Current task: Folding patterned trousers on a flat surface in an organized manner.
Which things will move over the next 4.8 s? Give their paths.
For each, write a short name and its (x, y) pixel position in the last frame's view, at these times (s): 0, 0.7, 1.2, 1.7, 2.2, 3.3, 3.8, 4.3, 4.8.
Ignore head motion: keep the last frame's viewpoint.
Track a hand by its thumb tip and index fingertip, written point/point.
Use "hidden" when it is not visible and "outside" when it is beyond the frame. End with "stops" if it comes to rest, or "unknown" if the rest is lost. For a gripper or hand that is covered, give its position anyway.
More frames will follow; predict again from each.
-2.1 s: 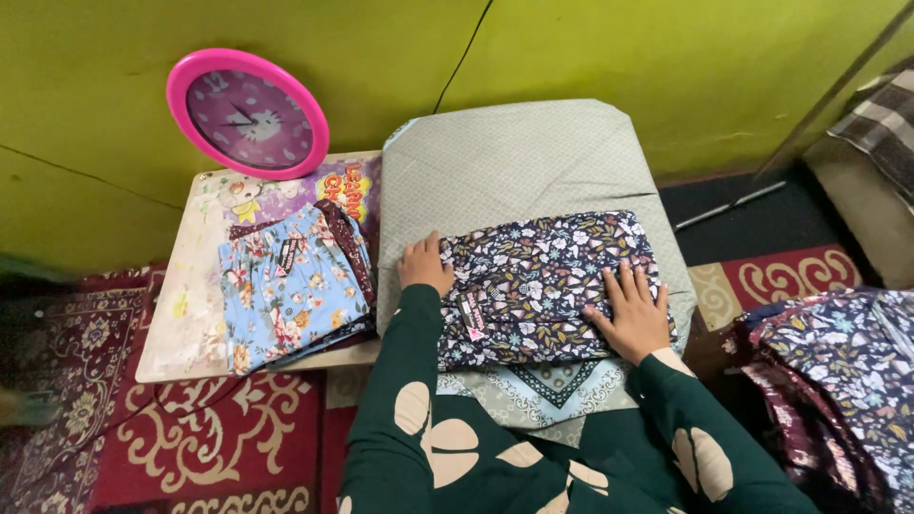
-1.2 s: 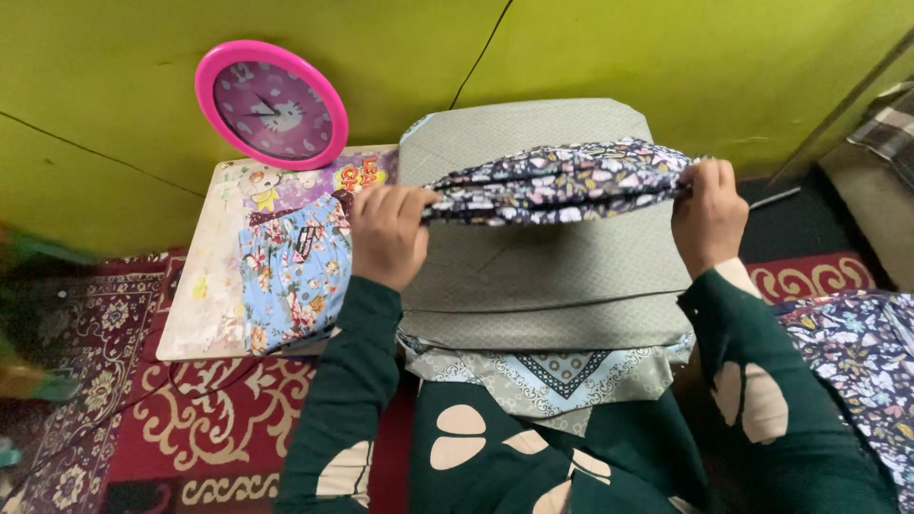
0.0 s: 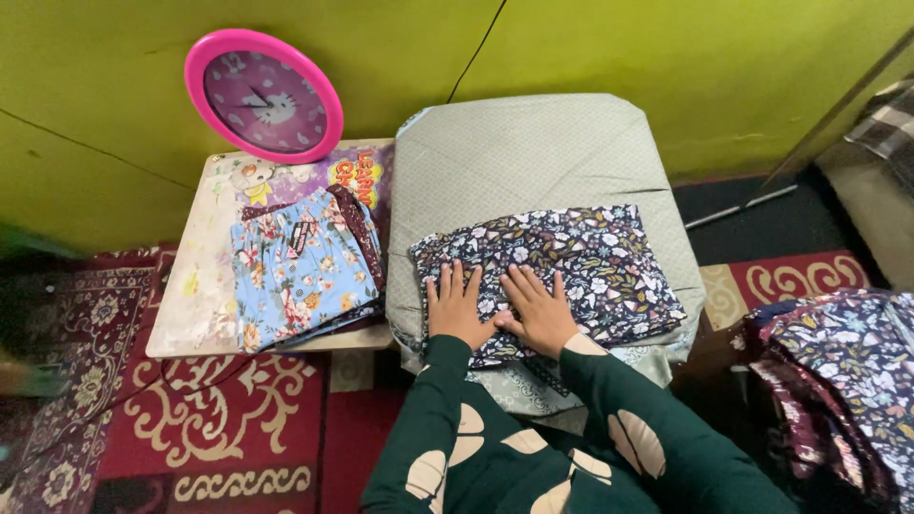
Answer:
left hand: (507, 317)/(478, 269) (495, 326)/(474, 279) (505, 317)/(477, 273) (506, 318)/(477, 273) (510, 316)/(474, 267) (487, 303)/(455, 268) (486, 300)/(457, 268) (486, 302)/(456, 270) (472, 295)/(457, 266)
right hand: (494, 321)/(501, 276) (472, 331)/(468, 273) (574, 254)/(597, 220) (622, 346)/(629, 309) (653, 331)/(644, 322) (580, 284)/(598, 258) (572, 241)/(579, 213) (570, 296)/(584, 264) (465, 372)/(476, 300)

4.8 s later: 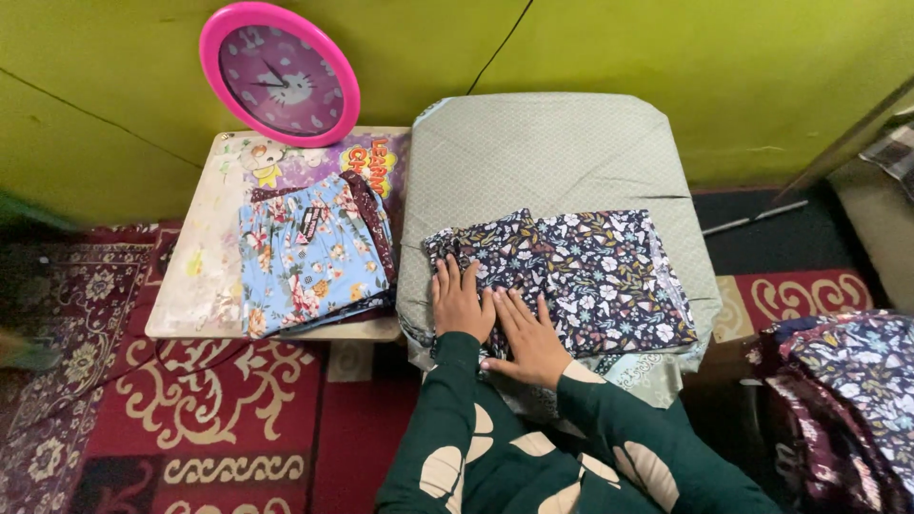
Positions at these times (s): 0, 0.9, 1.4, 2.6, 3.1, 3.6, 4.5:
left hand: (488, 292)/(474, 262) (514, 299)/(459, 249) (513, 308)/(476, 265) (515, 305)/(477, 264) (513, 307)/(475, 264) (513, 306)/(476, 264) (520, 314)/(491, 261)
right hand: (478, 370)/(493, 298) (632, 278)/(648, 245) (505, 330)/(508, 288) (583, 248)/(608, 215) (609, 357)/(627, 292) (668, 340)/(656, 324) (530, 317)/(542, 274)

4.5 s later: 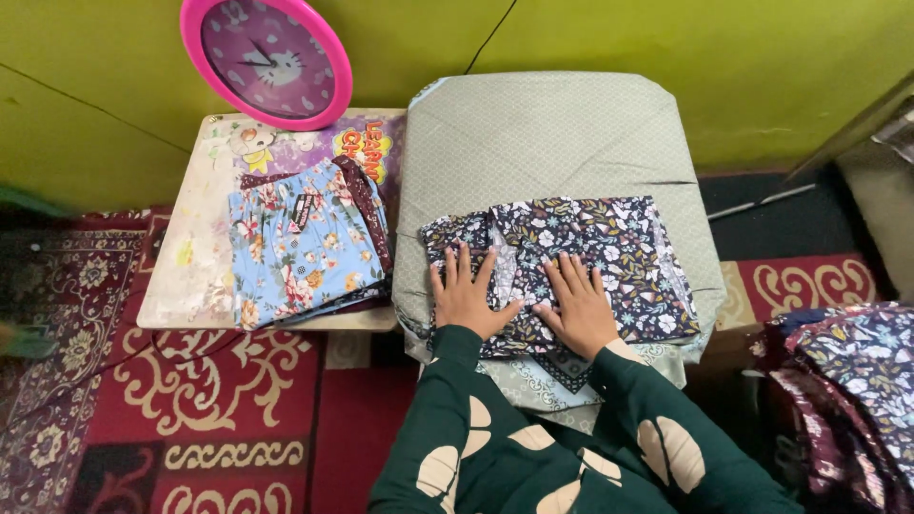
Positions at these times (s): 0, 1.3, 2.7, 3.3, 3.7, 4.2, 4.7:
dark navy floral trousers: (557, 276) (556, 278) (556, 278) (556, 278) (556, 278) (550, 278) (530, 277)
right hand: (531, 307)/(544, 263) (524, 283)/(545, 240) (538, 312)/(551, 268) (565, 285)/(583, 240) (576, 239)/(600, 204) (651, 292)/(701, 273) (631, 273)/(629, 238)

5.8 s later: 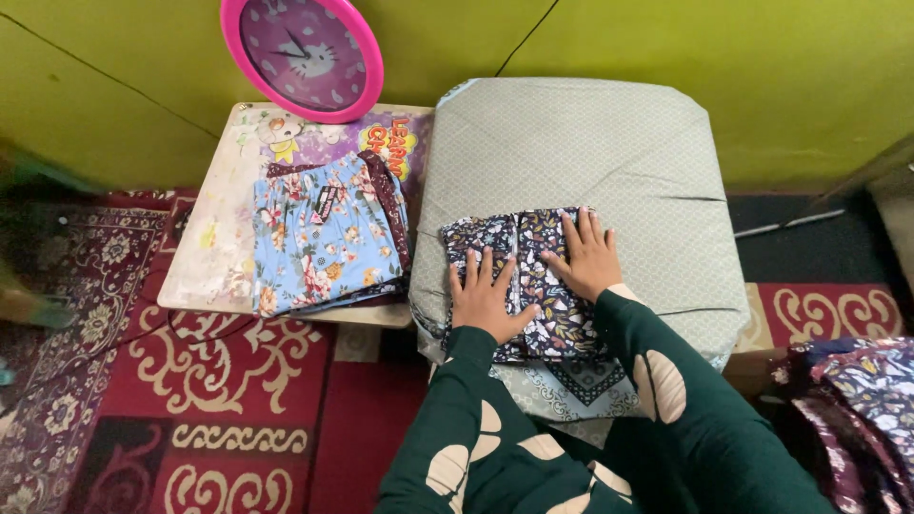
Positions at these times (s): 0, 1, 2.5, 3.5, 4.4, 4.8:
dark navy floral trousers: (524, 284) (530, 282) (562, 261) stops
left hand: (537, 306)/(513, 258) (546, 278)/(522, 244) (464, 318)/(470, 312) (545, 291)/(512, 248) (556, 255)/(531, 216) (546, 298)/(524, 254)
right hand: (539, 255)/(562, 215) (573, 331)/(577, 302) (654, 323)/(648, 320) (536, 276)/(555, 232) (562, 237)/(562, 208) (562, 270)/(582, 242)

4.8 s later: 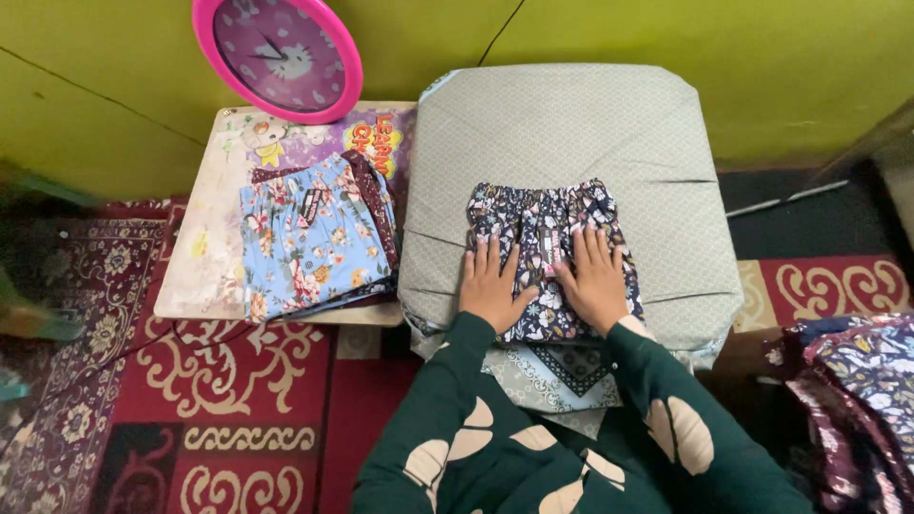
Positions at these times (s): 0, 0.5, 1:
left hand: (539, 290)/(516, 246) (539, 308)/(542, 268) (516, 305)/(480, 256)
right hand: (554, 261)/(575, 231) (538, 296)/(545, 261) (594, 282)/(616, 251)

